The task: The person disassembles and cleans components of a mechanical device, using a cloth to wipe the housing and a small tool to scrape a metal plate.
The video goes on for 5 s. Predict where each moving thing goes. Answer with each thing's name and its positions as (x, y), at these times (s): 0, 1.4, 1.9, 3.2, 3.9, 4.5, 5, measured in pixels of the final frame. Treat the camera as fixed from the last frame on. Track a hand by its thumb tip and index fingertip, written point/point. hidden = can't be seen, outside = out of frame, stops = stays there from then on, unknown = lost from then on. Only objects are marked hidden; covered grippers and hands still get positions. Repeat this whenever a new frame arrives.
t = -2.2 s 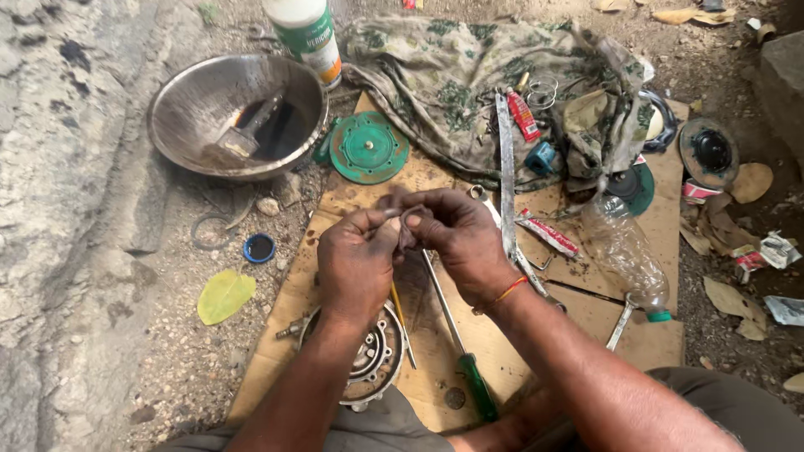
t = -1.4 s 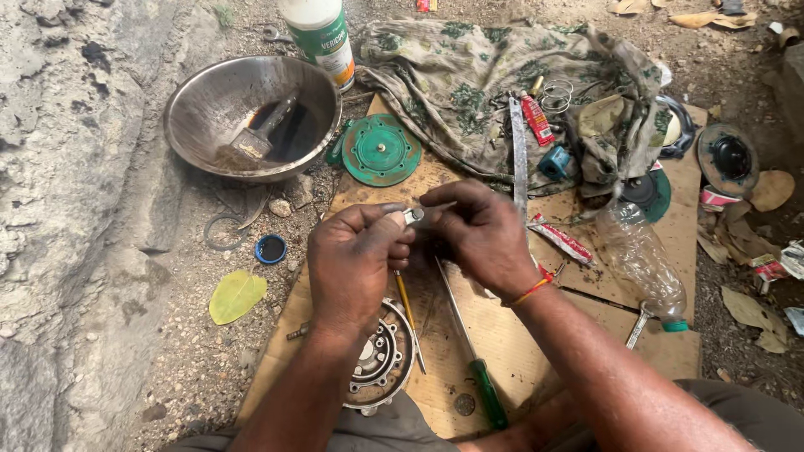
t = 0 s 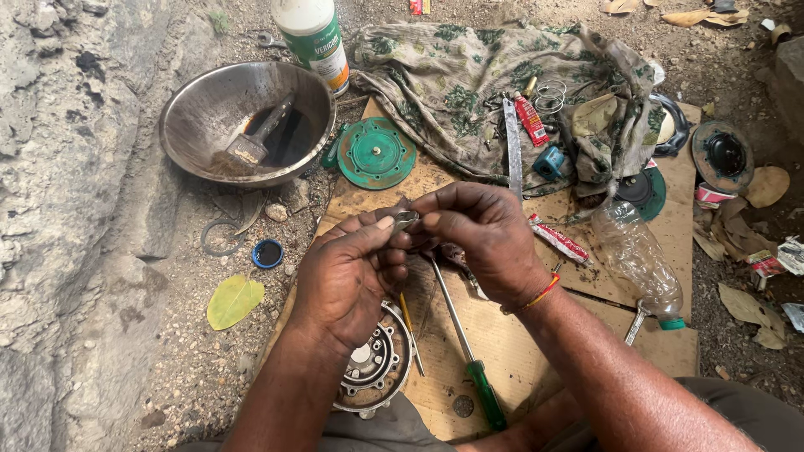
small metal sleeve: (404, 220) (389, 209) (404, 210) (410, 224) (404, 223) (416, 219) (415, 219)
long hacksaw blade: (514, 176) (514, 172) (527, 100) (576, 117) (590, 142) (604, 141) (597, 150)
left hand: (384, 224)/(392, 218) (380, 219)/(392, 203) (397, 217)/(414, 207) (401, 226)/(410, 216) (404, 224)/(411, 221) (416, 227)/(427, 216) (416, 228)/(428, 211)
right hand: (432, 220)/(421, 210) (515, 223)/(539, 216) (496, 171)/(500, 152) (460, 199)/(481, 166) (466, 188)/(497, 160) (476, 181)/(505, 144) (476, 185)/(505, 155)

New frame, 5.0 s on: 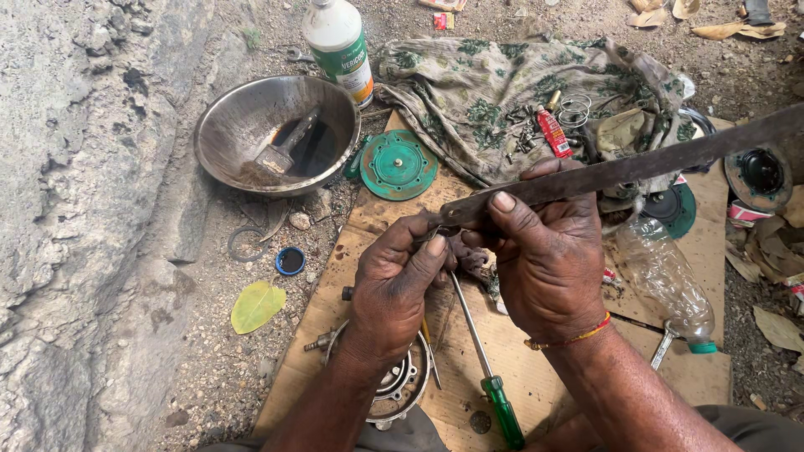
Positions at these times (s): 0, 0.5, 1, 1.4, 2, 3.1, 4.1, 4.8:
small metal sleeve: (440, 234) (437, 239) (437, 235) (431, 237) (435, 235) (413, 228) (422, 235) (430, 237)
long hacksaw blade: (628, 169) (622, 176) (625, 160) (623, 161) (636, 160) (622, 176) (624, 130) (627, 177)
left hand: (441, 242)/(453, 225) (441, 248)/(453, 236) (437, 246)/(454, 227) (435, 247)/(448, 234) (434, 245)/(449, 232) (409, 236)/(430, 233) (421, 243)/(435, 252) (434, 247)/(445, 227)
right hand: (503, 202)/(533, 172) (488, 210)/(517, 186) (498, 202)/(522, 172) (491, 208)/(514, 184) (500, 203)/(523, 173) (469, 222)/(488, 199) (449, 242)/(468, 212) (479, 214)/(499, 191)

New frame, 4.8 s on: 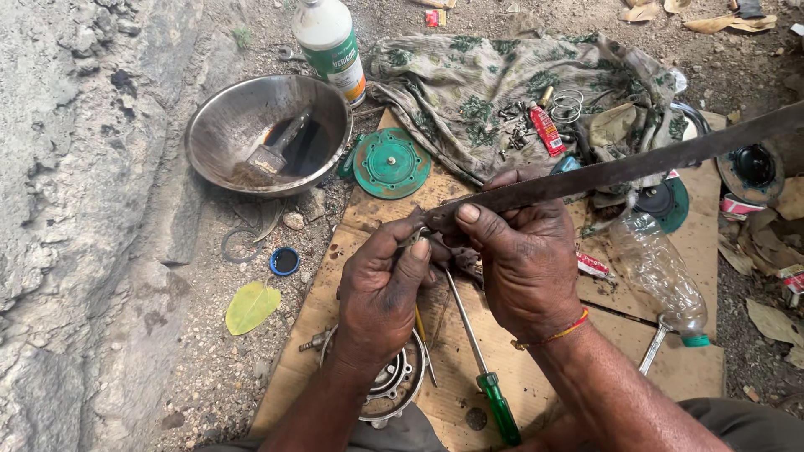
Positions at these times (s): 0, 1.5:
long hacksaw blade: (616, 172) (603, 135)
right hand: (469, 211)/(489, 188) (450, 224)/(471, 199)

